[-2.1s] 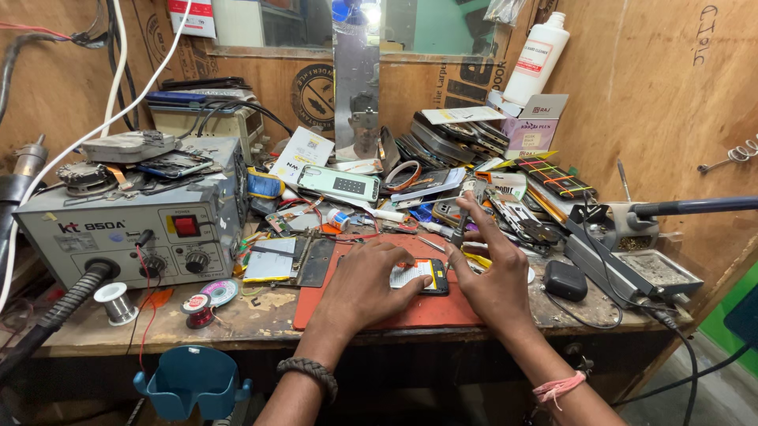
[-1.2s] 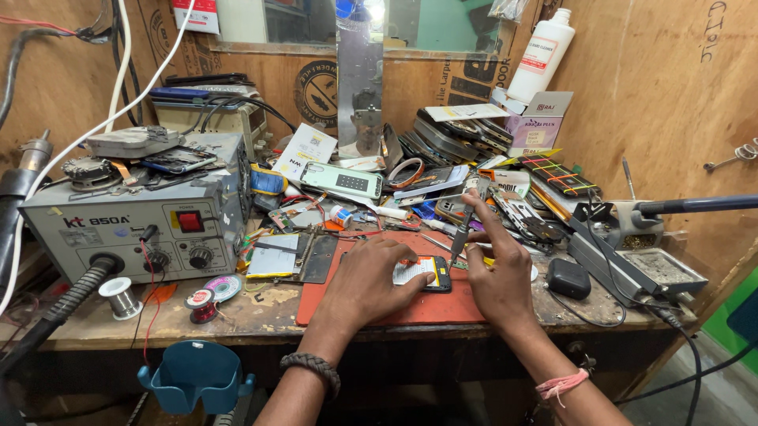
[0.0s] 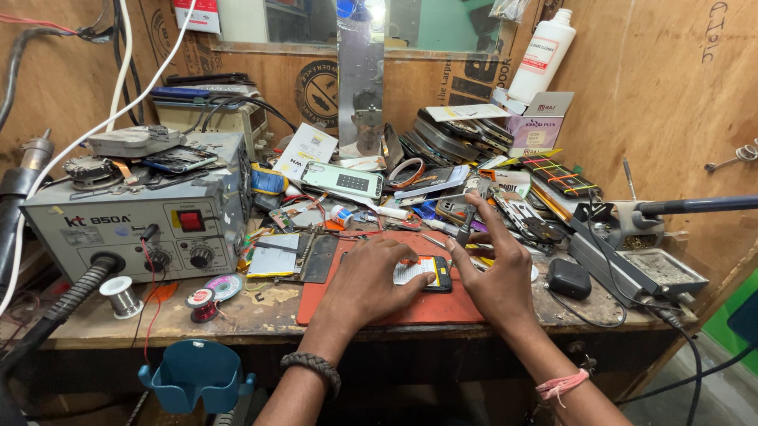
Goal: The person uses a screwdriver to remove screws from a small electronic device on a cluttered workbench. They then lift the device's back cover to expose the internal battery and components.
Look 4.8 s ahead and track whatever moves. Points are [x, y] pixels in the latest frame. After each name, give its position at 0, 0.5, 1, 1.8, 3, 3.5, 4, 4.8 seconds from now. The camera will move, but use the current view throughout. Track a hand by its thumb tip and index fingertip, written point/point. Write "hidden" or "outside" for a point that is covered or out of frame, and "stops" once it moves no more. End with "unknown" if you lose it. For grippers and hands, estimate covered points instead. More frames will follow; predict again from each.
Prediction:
left hand: [425, 278]/[410, 262] [425, 278]/[409, 265] [425, 278]/[409, 266] [422, 286]/[422, 267] [409, 276]/[412, 276] [416, 282]/[416, 272] stops
right hand: [449, 244]/[470, 192] [453, 243]/[472, 195] [460, 244]/[478, 196] [461, 245]/[476, 217] [471, 238]/[491, 205] [467, 239]/[484, 203] [465, 239]/[482, 202] [445, 245]/[466, 201]

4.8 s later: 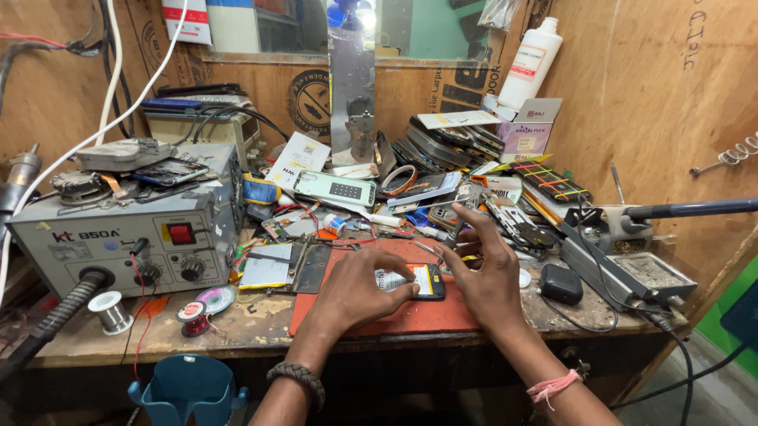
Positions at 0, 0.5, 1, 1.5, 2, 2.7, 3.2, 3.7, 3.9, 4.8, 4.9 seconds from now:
small precision screwdriver: [451, 239] [441, 237] stops
right hand: [436, 252]/[456, 207] [429, 251]/[445, 199] [425, 253]/[440, 206] [428, 255]/[434, 202] [429, 250]/[441, 202] [429, 248]/[444, 203] [433, 246]/[442, 201] [436, 248]/[445, 200] [435, 247]/[443, 203] [425, 253]/[438, 201] [429, 251]/[439, 196]

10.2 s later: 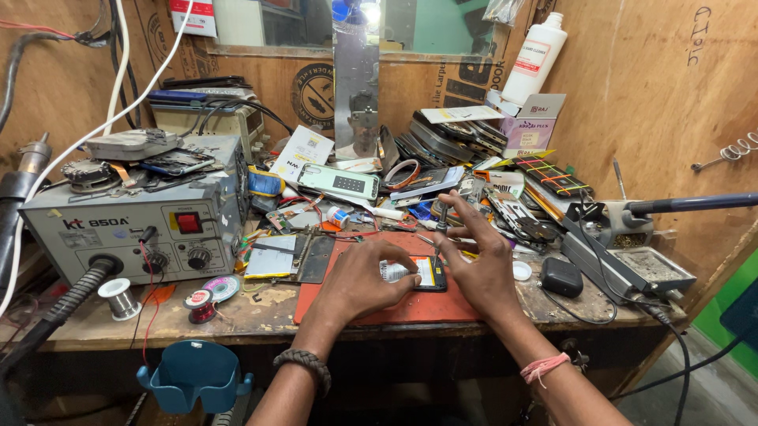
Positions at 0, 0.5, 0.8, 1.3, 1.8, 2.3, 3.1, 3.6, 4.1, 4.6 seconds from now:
right hand: [434, 240]/[445, 193] [433, 240]/[443, 195] [448, 235]/[453, 185] [447, 236]/[446, 193] [447, 239]/[448, 190] [439, 244]/[445, 191] [442, 238]/[445, 191] [448, 232]/[445, 189] stops

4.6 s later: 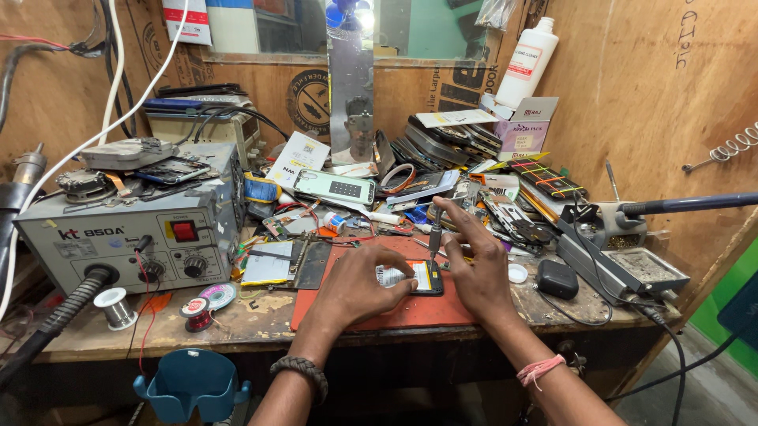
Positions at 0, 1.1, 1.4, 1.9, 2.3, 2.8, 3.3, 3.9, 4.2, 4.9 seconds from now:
right hand: [444, 238]/[438, 195] [434, 242]/[440, 196] [445, 239]/[440, 194] [444, 240]/[442, 193] [448, 240]/[446, 192] [441, 242]/[446, 197] [432, 243]/[446, 196] [437, 245]/[451, 196] [443, 241]/[464, 197] [436, 249]/[447, 215]

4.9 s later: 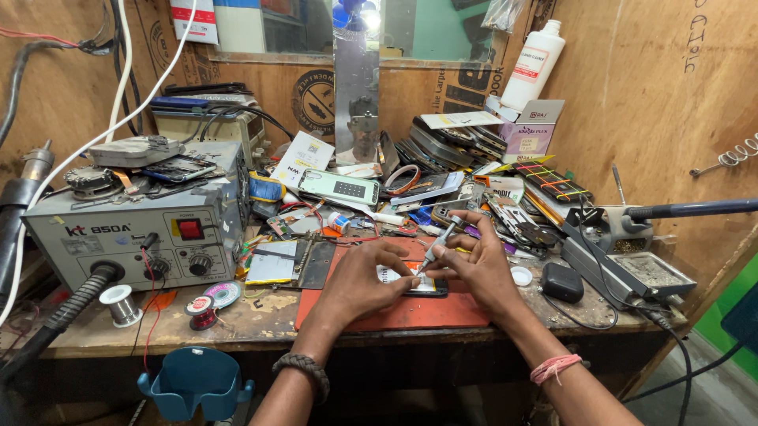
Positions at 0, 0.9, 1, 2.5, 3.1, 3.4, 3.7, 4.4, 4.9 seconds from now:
small precision screwdriver: [437, 246] [455, 234] [456, 234] [445, 233] stops
right hand: [440, 249]/[452, 216] [452, 237]/[470, 200] [453, 237]/[472, 200] [431, 242]/[448, 197] [426, 244]/[441, 194] [434, 243]/[447, 194] [435, 241]/[448, 193] [439, 240]/[448, 193] [431, 242]/[446, 198]

